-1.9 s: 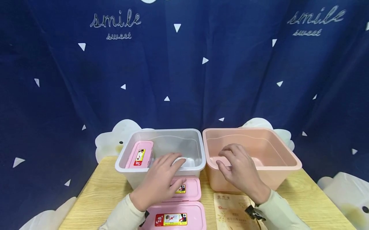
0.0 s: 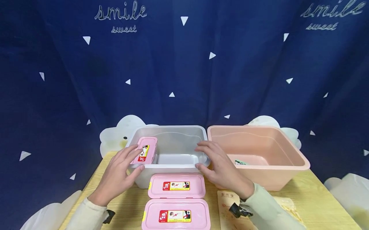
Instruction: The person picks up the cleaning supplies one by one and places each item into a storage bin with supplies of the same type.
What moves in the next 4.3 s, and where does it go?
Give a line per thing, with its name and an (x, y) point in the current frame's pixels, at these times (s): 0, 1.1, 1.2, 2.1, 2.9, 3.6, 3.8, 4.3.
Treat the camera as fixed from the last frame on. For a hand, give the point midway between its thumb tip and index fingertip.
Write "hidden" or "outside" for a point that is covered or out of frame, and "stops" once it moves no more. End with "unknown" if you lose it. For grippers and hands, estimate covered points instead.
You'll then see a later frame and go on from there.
left hand: (144, 158) (129, 155) stops
right hand: (197, 157) (180, 167) (179, 168) (169, 178) (172, 186) (186, 192) (191, 192) (198, 204)

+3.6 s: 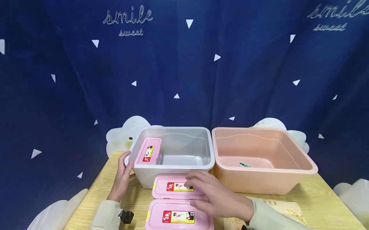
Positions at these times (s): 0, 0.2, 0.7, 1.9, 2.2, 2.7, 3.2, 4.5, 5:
right hand: (190, 193) (194, 193) (202, 206) (198, 218) (196, 217) (195, 217) (194, 218) (192, 220) (189, 217)

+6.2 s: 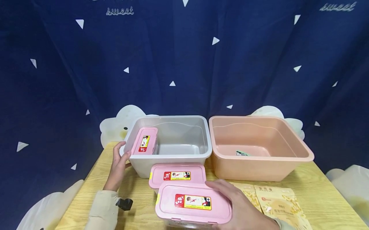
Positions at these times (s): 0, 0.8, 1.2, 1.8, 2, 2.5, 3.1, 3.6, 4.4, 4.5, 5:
pink-lidded laundry pod box: (194, 206) (208, 175) (209, 164) (202, 147) (197, 143) (187, 132) (177, 122) (175, 123) (175, 125) (174, 126) (174, 130)
right hand: (207, 202) (223, 175) (225, 163) (218, 143) (213, 138) (202, 127) (191, 116) (187, 116) (181, 118) (179, 119) (179, 123)

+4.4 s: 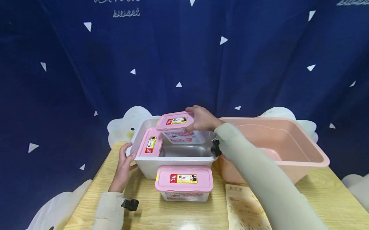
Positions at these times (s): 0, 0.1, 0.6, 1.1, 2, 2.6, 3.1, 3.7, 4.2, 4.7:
pink-lidded laundry pod box: (181, 127) (180, 127) (180, 132) (182, 134) (182, 138) stops
right hand: (187, 120) (186, 121) (185, 124) (189, 128) (192, 136) (192, 137) (193, 141) (192, 140) (196, 142) (196, 140)

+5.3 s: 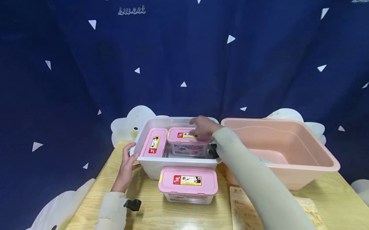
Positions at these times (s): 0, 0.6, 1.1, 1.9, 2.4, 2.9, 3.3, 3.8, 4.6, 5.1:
right hand: (191, 128) (190, 128) (202, 160) (212, 186) (209, 185) (205, 186) (200, 186) (196, 186) stops

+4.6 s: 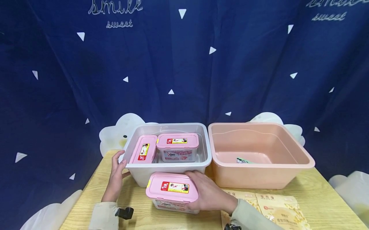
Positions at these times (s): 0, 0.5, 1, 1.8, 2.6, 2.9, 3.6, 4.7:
pink-lidded laundry pod box: (174, 192) (174, 192) (174, 193) (184, 199) (201, 182) (205, 171) (198, 148) (167, 139)
right hand: (185, 190) (186, 189) (186, 190) (196, 196) (215, 180) (219, 171) (212, 146) (177, 131)

